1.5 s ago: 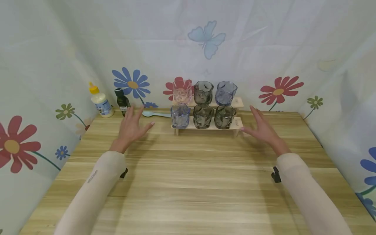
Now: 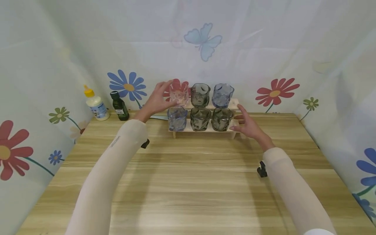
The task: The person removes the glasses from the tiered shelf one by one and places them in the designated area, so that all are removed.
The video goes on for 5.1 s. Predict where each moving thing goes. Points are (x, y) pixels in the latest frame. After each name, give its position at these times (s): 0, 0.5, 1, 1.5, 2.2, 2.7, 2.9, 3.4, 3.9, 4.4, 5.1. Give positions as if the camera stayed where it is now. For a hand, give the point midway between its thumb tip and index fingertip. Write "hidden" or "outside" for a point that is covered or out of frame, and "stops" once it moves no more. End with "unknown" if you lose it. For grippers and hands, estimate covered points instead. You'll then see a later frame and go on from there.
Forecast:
pink glass tumbler: (179, 96) (179, 96) (179, 95) (180, 95) (180, 95) (178, 94) (175, 94) (167, 92) (160, 92) (150, 99) (135, 108)
left hand: (173, 92) (178, 90) (182, 91) (184, 92) (184, 92) (181, 92) (179, 91) (173, 89) (165, 89) (156, 97) (139, 106)

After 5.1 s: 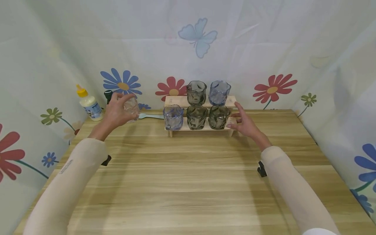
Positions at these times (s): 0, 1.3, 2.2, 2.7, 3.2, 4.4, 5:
pink glass tumbler: (130, 107) (109, 127) (103, 134) (102, 134) stops
left hand: (134, 105) (114, 123) (109, 129) (107, 130) (107, 130) (149, 104) (177, 98)

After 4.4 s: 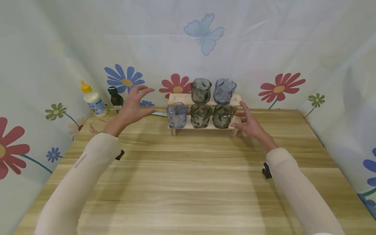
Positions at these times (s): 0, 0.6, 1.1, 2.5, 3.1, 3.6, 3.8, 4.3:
smoky gray glass tumbler: (201, 91) (201, 91) (201, 91) (202, 92) (202, 91) (201, 90) (198, 88) (187, 85)
left hand: (153, 101) (181, 95) (202, 90) (207, 90) (207, 91) (206, 91) (203, 88) (191, 86)

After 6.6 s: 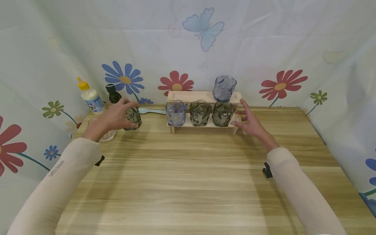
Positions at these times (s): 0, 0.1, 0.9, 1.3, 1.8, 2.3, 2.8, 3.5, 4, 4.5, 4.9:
smoky gray glass tumbler: (131, 118) (130, 119) (127, 127) (126, 128) (127, 127) stops
left hand: (137, 116) (136, 117) (134, 125) (132, 126) (133, 127) (142, 116) (161, 101) (170, 87) (191, 86) (205, 87) (213, 87)

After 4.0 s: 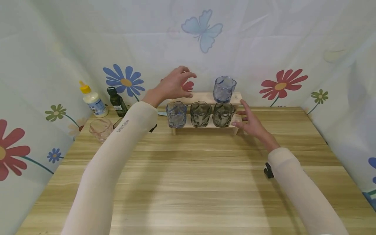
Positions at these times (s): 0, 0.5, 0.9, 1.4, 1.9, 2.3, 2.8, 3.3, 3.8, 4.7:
left hand: (191, 88) (204, 88) (212, 88) (221, 89) (228, 91) (230, 92) (231, 92) (231, 92) (230, 92) (224, 85)

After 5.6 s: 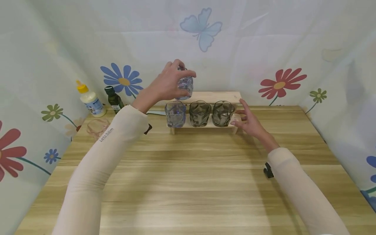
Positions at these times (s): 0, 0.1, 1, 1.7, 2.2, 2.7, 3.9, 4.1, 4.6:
blue glass tumbler: (183, 86) (179, 87) (151, 104) (151, 120) (151, 127) (150, 130) stops
left hand: (190, 87) (185, 88) (155, 103) (156, 118) (156, 125) (156, 128) (164, 115) (169, 115) (179, 115)

